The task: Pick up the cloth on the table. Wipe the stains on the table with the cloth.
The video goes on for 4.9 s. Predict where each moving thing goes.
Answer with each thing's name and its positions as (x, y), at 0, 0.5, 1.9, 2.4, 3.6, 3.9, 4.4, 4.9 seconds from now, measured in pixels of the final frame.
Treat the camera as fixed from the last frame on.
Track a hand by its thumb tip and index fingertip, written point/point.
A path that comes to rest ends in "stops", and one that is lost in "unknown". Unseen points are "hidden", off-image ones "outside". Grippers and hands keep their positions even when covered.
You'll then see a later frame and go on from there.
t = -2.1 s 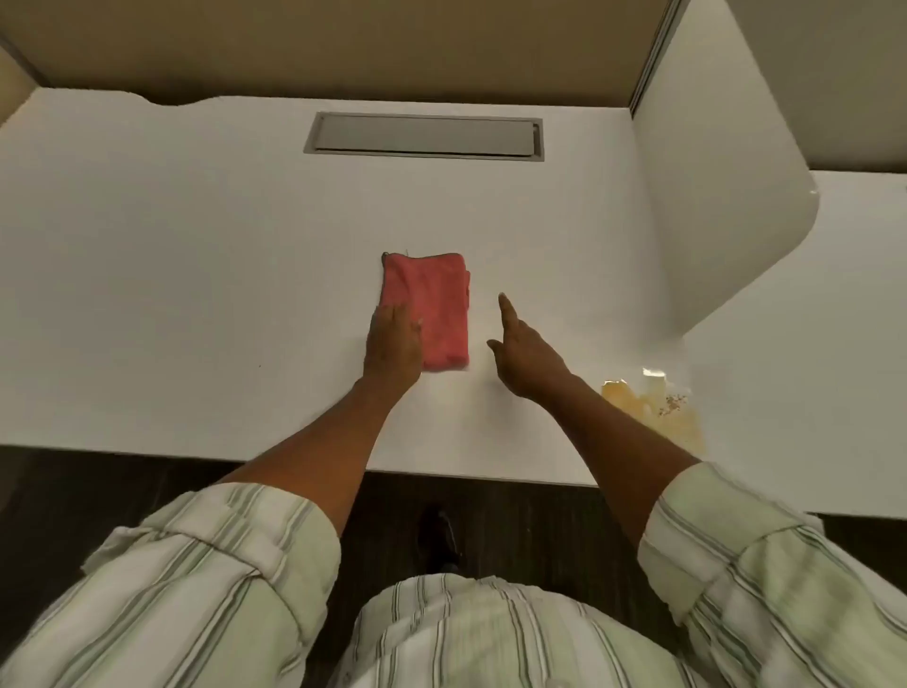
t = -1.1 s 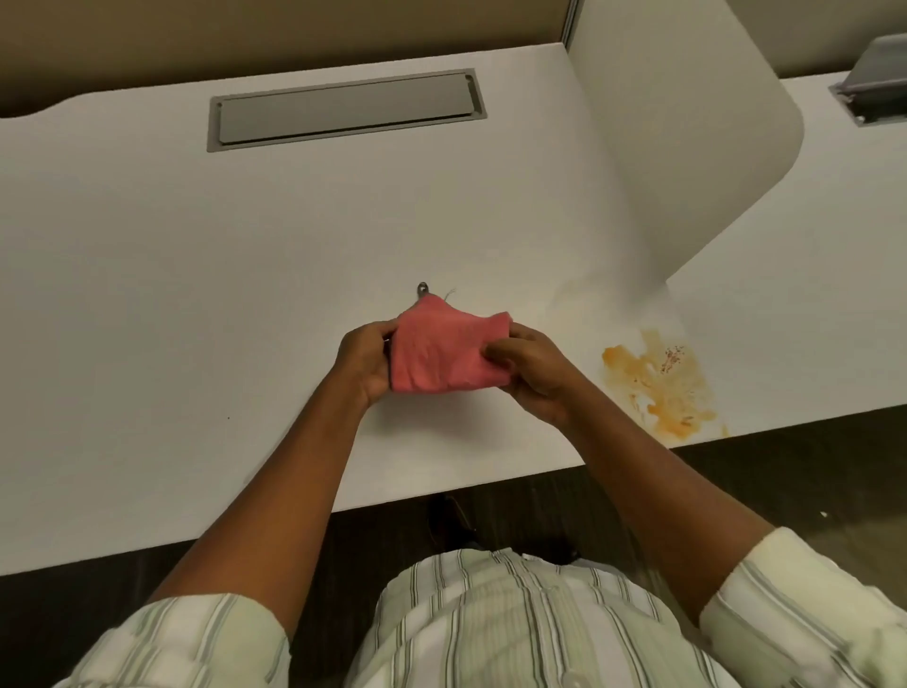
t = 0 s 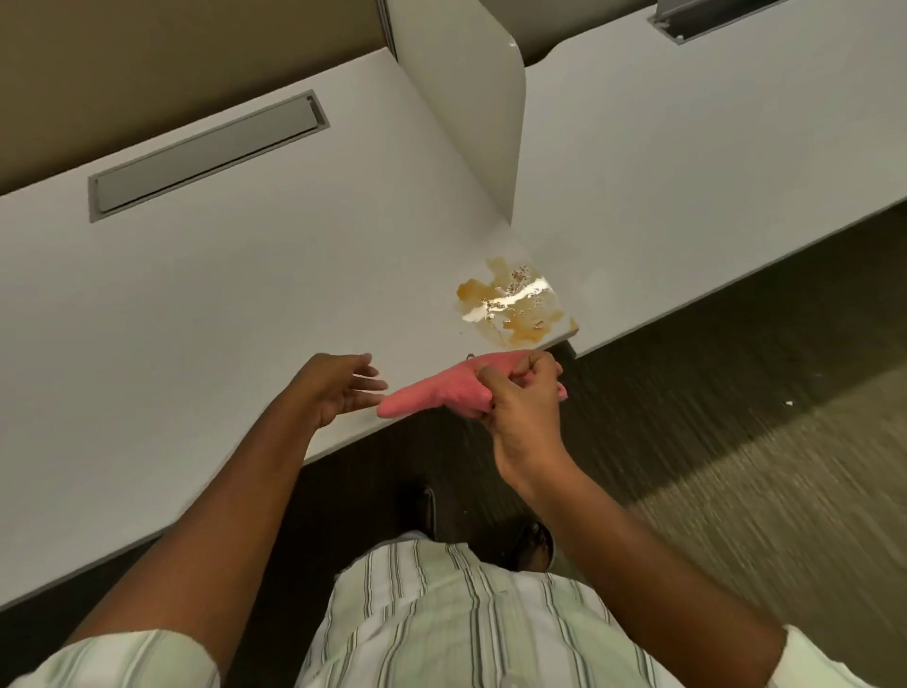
pink cloth with grey trim: (465, 386) (432, 348) (465, 322) (466, 325) (474, 286) (476, 319) (483, 289) (500, 268)
left hand: (370, 357)/(375, 370) (369, 271)/(372, 279) (405, 258)/(406, 250) (402, 257)/(406, 249) (401, 256)/(404, 248) (403, 256)/(404, 249) (405, 257)/(406, 258) (403, 256)/(406, 258)
right hand: (474, 367)/(499, 360) (452, 317)/(460, 317) (426, 321)/(440, 311) (421, 307)/(445, 297) (436, 278)/(456, 249) (447, 317)/(457, 286) (451, 276)/(469, 253) (482, 259)/(489, 217)

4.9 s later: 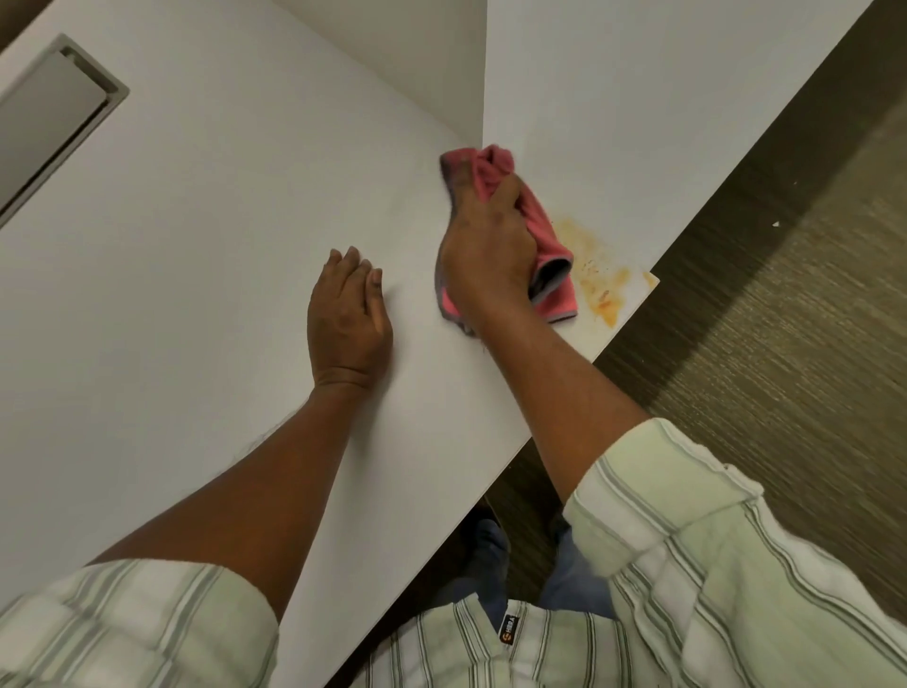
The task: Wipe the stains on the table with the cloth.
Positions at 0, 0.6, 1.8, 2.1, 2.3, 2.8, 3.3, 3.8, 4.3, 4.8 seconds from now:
pink cloth with grey trim: (516, 234) (546, 250) (555, 295) (578, 283) (534, 316) (508, 301) (532, 290) (572, 290) (505, 265) (628, 305)
right hand: (483, 229)/(467, 159) (520, 235)/(539, 165) (528, 281)/(539, 230) (555, 267)/(578, 223) (509, 289)/(528, 237) (477, 291)/(479, 225) (503, 282)/(504, 226) (552, 271)/(556, 223) (485, 251)/(465, 198) (618, 292)/(615, 244)

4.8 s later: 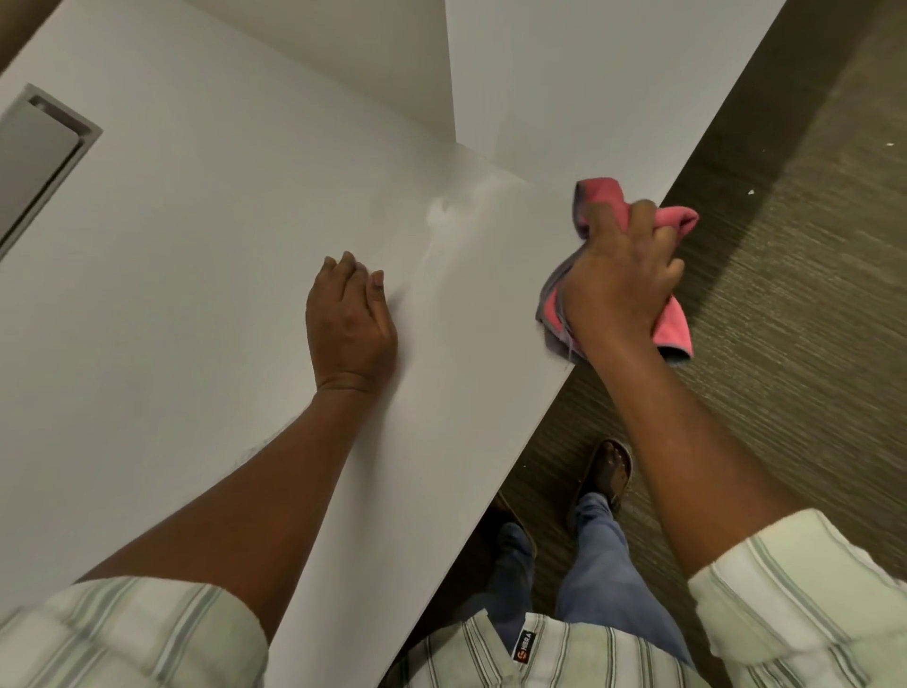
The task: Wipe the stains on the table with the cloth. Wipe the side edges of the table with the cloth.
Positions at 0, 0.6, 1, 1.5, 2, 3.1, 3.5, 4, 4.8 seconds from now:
pink cloth with grey trim: (621, 272) (613, 328) (564, 358) (519, 252) (555, 260) (514, 280) (605, 257) (673, 351) (609, 408)
left hand: (365, 276)/(361, 276) (372, 274)/(362, 278) (372, 274)/(361, 279) (373, 275)/(359, 274) (357, 277)/(354, 272) (352, 269)/(351, 268) (377, 312)/(365, 300) (394, 318)/(389, 319) (488, 362)/(471, 338)
right hand: (609, 261)/(599, 215) (603, 312)/(608, 273) (522, 345)/(517, 303) (487, 240)/(471, 201) (530, 240)/(521, 203) (446, 264)/(449, 252) (583, 220)/(570, 190) (714, 294)/(714, 292) (626, 383)/(647, 369)

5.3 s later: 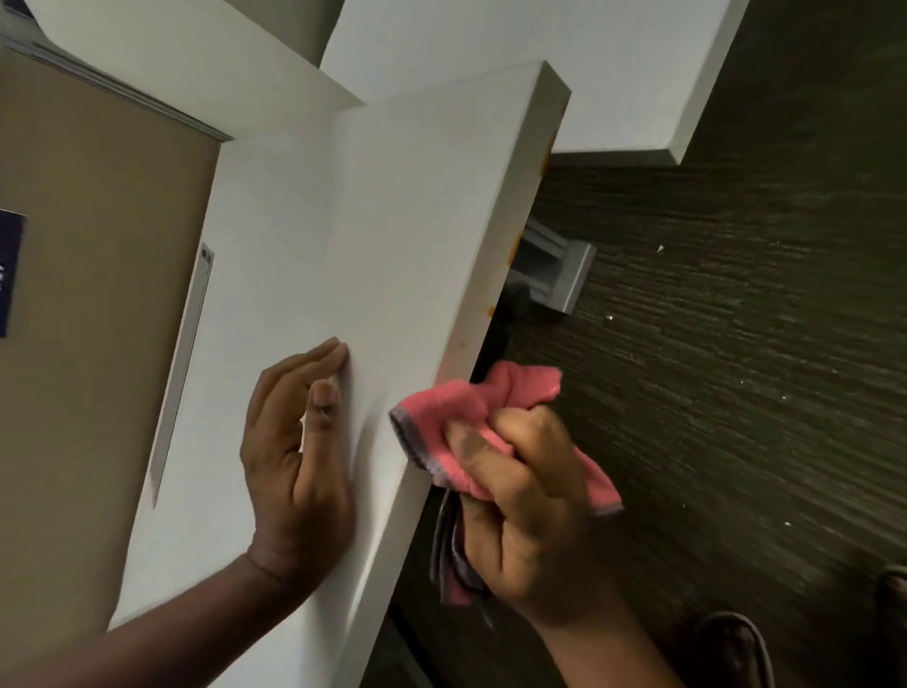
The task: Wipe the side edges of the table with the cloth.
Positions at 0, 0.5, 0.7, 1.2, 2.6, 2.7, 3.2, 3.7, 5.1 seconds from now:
pink cloth with grey trim: (493, 433) (498, 375) (491, 399) (527, 359) (565, 172) (539, 229) (543, 222) (548, 231) (481, 137)
left hand: (312, 384)/(337, 349) (311, 391)/(340, 351) (310, 387)/(338, 352) (317, 390)/(341, 351) (314, 380)/(338, 347) (315, 384)/(337, 347) (316, 383)/(338, 347) (307, 386)/(337, 348) (314, 342)/(327, 344)
right hand: (460, 454)/(452, 416) (499, 375)/(511, 320) (483, 402)/(497, 347) (504, 354)/(514, 302) (574, 160)/(579, 98) (548, 220)/(556, 162) (556, 195)/(561, 133) (576, 178)/(571, 117) (481, 184)/(371, 121)

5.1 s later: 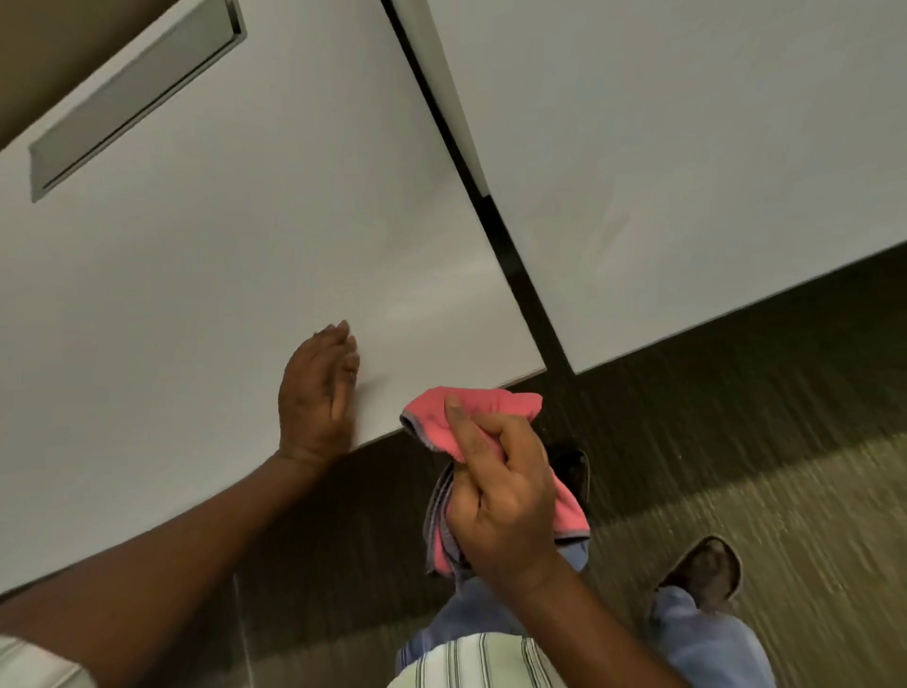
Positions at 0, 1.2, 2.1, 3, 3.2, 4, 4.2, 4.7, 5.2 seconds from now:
pink cloth with grey trim: (482, 447) hidden (573, 376) (563, 349) (565, 355) (532, 317) (525, 313) (528, 316) (560, 373)
left hand: (347, 353)/(347, 336) (380, 313)/(377, 315) (385, 313)/(402, 319) (389, 313)/(391, 315) (383, 319)/(390, 317) (373, 322)/(382, 321) (374, 322)/(376, 324) (372, 321)/(395, 324) (366, 325)/(393, 325)

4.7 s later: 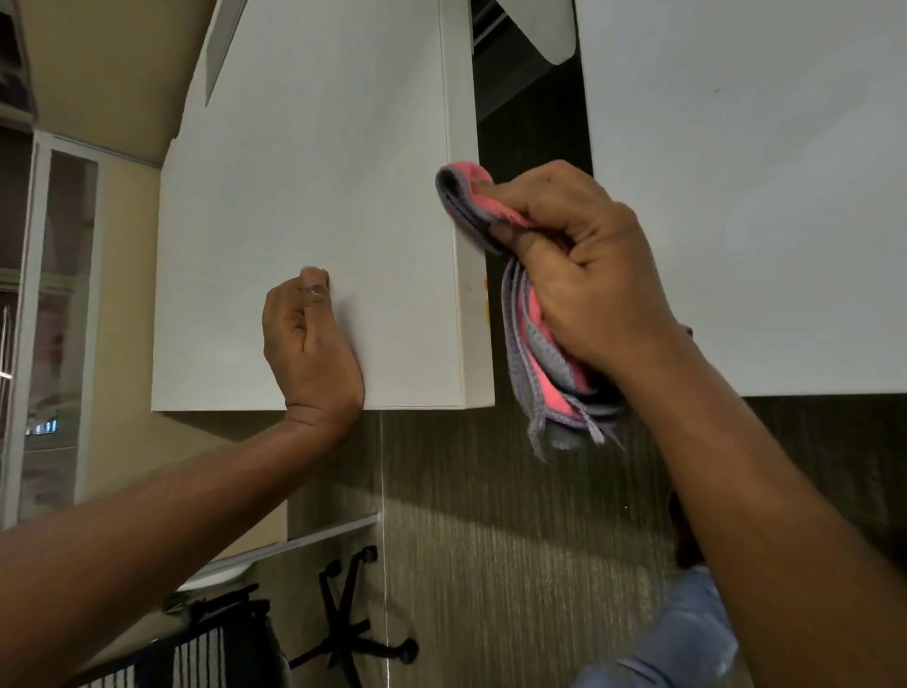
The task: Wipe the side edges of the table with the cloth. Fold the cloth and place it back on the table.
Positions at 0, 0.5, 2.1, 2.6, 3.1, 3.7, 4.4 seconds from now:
pink cloth with grey trim: (527, 298) (543, 407) hidden (141, 350) (148, 274) (166, 224) (204, 191)
left hand: (308, 275)/(332, 283) (302, 279)/(328, 284) (224, 289)/(262, 284) (103, 307)/(164, 298) (81, 259)/(150, 231) (122, 222)/(142, 190) (160, 183)/(182, 172)
right hand: (511, 236)/(475, 201) (528, 346)/(481, 304) unknown

